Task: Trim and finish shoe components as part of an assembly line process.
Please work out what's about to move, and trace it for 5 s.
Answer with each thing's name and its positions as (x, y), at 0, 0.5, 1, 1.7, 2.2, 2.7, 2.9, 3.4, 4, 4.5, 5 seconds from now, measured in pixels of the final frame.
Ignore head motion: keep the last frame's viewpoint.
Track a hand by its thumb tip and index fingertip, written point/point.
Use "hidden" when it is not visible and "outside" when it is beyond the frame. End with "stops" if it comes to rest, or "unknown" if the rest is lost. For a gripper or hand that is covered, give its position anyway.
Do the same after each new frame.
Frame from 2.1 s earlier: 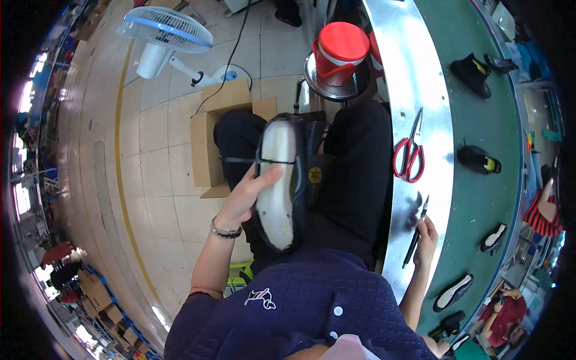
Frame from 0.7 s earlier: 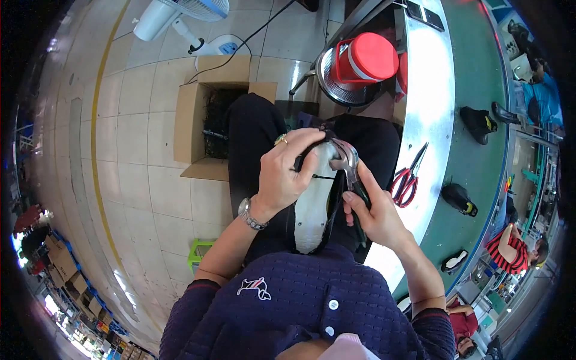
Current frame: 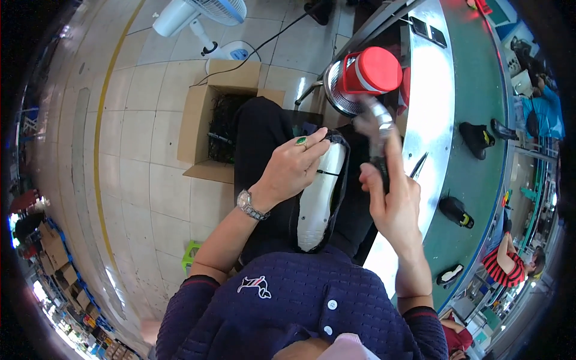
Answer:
black ankle boot with white insole: (320, 193) (316, 188) (344, 159) (345, 163) (329, 186) (319, 186) (318, 185) (310, 185) (377, 144) (357, 149) (362, 151)
green-handled lasting pliers: (377, 144) (339, 147) hidden hidden (407, 250) (407, 250) (407, 250) hidden hidden (407, 242) (417, 224)
red-handled scissors: (418, 168) (418, 168) hidden hidden (370, 238) (349, 237) (348, 233) (410, 199) (413, 195) stops
thin black tie string: (328, 173) (325, 171) hidden hidden (331, 173) (326, 174) (330, 207) hidden hidden hidden hidden
left hand: (315, 154)/(324, 145) (313, 147)/(317, 134) (330, 150)/(336, 128) (334, 173)/(333, 150) (314, 173)/(314, 167) (312, 176)/(312, 174) (318, 207)/(317, 206) (233, 135)/(220, 113) (393, 161)/(392, 144) (389, 134)/(378, 132) (397, 134)/(383, 131)
right hand: (363, 169)/(384, 123) (348, 175)/(353, 129) (386, 185)/(394, 171) (399, 193)/(405, 188) (392, 267)/(355, 244) (348, 238)/(341, 257) (346, 235)/(339, 254) (400, 210)/(413, 205) (409, 231)/(424, 223) (406, 244)/(405, 237) (404, 220)/(410, 195)

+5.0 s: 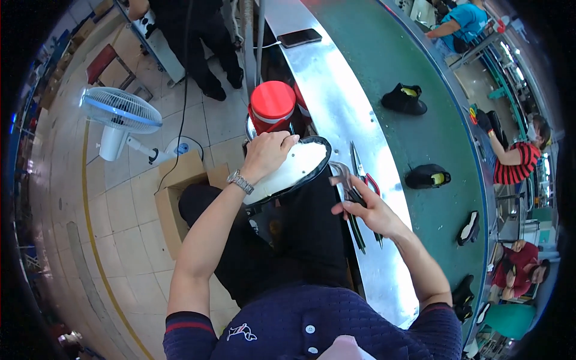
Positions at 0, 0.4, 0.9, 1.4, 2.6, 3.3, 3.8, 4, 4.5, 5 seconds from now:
black ankle boot with white insole: (288, 173) (286, 182) (288, 189) (285, 181) (285, 177) (285, 180) (285, 173) (285, 172) (283, 170) (277, 174)
green-handled lasting pliers: (351, 198) (330, 185) (323, 189) (314, 165) (305, 162) (300, 198) (281, 165) (301, 152) (276, 168) (258, 171)
left hand: (295, 140)/(286, 145) (297, 202)/(285, 151) (296, 206)/(294, 168) (295, 192)/(290, 166) (295, 187)/(286, 161) (276, 196)/(270, 166) (272, 188)/(268, 164) (272, 187)/(269, 165) (273, 187)/(272, 171) (255, 197)/(245, 168)
right hand: (345, 204)/(341, 179) (322, 190)/(313, 173) (326, 207)/(326, 177) (320, 176)/(316, 139) (318, 176)/(314, 143) (304, 210)/(302, 185) (302, 178)/(292, 140) (306, 168)/(302, 128) (298, 180)/(284, 144) (281, 187)/(266, 150)

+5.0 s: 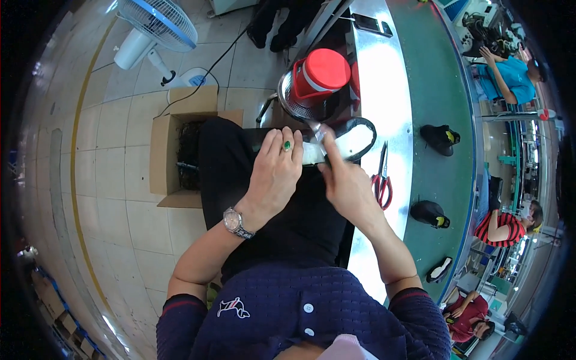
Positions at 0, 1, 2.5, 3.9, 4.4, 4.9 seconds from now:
black ankle boot with white insole: (317, 148) (271, 189) (279, 197) (285, 192) stops
green-handled lasting pliers: (323, 144) (311, 195) (290, 149) (293, 219) (275, 207) (273, 213)
left hand: (291, 165)/(296, 131) (262, 197)/(248, 180) (277, 179)/(274, 155) (256, 203)/(265, 176) (276, 208)/(261, 175) (261, 216)/(267, 186)
right hand: (327, 166)/(331, 123) (317, 217)/(308, 179) (310, 166)/(280, 132) (323, 217)/(278, 219) (299, 216)/(265, 190) (296, 218)/(263, 194)

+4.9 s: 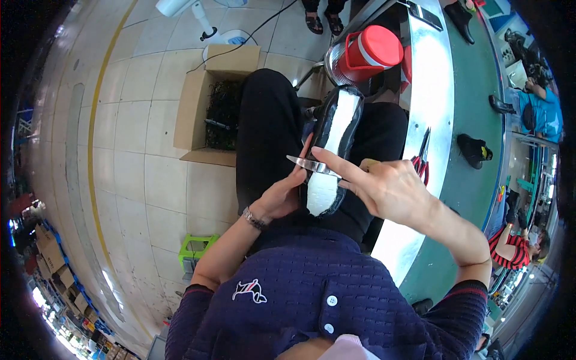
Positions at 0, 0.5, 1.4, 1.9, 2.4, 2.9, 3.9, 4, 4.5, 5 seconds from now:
black ankle boot with white insole: (334, 149) (331, 149) (326, 154) (328, 158) (326, 181) (341, 149) (385, 151) (412, 166) (476, 208) (461, 204)
green-handled lasting pliers: (328, 169) (321, 178) (390, 123) (357, 208) (354, 223) hidden hidden hidden (423, 220) (423, 220)
left hand: (309, 173)/(314, 146) (329, 203)/(321, 163) (346, 161)/(327, 117) (318, 192)/(320, 129) (348, 165)/(338, 154) (359, 155)/(338, 119) (333, 121)/(350, 126) (346, 136)/(355, 132) (394, 164)/(398, 156) (371, 163)/(374, 160)
right hand: (349, 179)/(323, 146) (351, 191)/(314, 165) (397, 136)/(390, 114) (361, 197)/(348, 206) (350, 212)/(357, 236) (387, 182)/(384, 183) (411, 199)/(417, 174) (426, 206)/(434, 186) (476, 218)/(480, 222) (440, 237)/(444, 244)

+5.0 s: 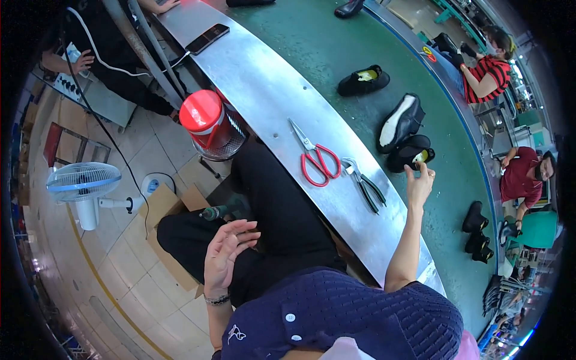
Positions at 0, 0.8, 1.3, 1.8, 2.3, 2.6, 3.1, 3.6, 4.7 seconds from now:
black ankle boot with white insole: (409, 154) (292, 215) (236, 229) (207, 269) (233, 237) (234, 233) (238, 234) (241, 225) (235, 231)
green-handled lasting pliers: (364, 184) (364, 184) (364, 184) (359, 182) (272, 220) (195, 235) (202, 216) (186, 218) (181, 210)
thin black tie string: hidden hidden (251, 283) (192, 273) (208, 226) (204, 226) (205, 229) (208, 221) (204, 225)
left hand: (231, 236)/(244, 221) (290, 250)/(273, 194) (254, 267)/(216, 223) (197, 274)/(202, 265) (209, 234)/(203, 220) (194, 221)/(176, 211) (190, 223)/(185, 211) stops
right hand: (407, 167)/(419, 165) (303, 171)/(316, 186) (289, 173)/(288, 158) (360, 191)/(370, 172) (289, 218)/(280, 196) (225, 234)/(208, 207) (238, 219)/(214, 193) (231, 211)/(196, 191) (216, 203)/(182, 184)

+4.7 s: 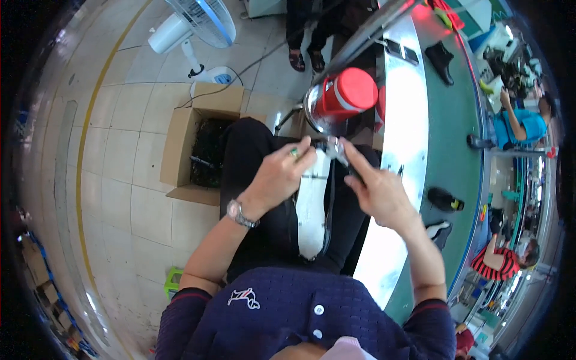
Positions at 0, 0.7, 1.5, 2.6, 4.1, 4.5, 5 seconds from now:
black ankle boot with white insole: (313, 200) (307, 200) (319, 184) (323, 199) (331, 196) (354, 170) (355, 137)
green-handled lasting pliers: (342, 157) (338, 156) hidden (403, 206) hidden hidden (405, 173)
red-handled scissors: (400, 173) (400, 173) hidden (368, 237) hidden hidden hidden
left hand: (301, 163)/(311, 152) (302, 157)/(297, 144) (331, 143)/(333, 144) (315, 179)/(315, 173) (254, 169)/(232, 143) (370, 180)/(361, 161) (371, 129)/(363, 127)
right hand: (348, 176)/(345, 136) (343, 176)/(345, 139) (354, 205)/(353, 191) (376, 225)/(359, 244) (393, 188)/(399, 187) (399, 189)/(407, 184) (402, 176)/(411, 179)

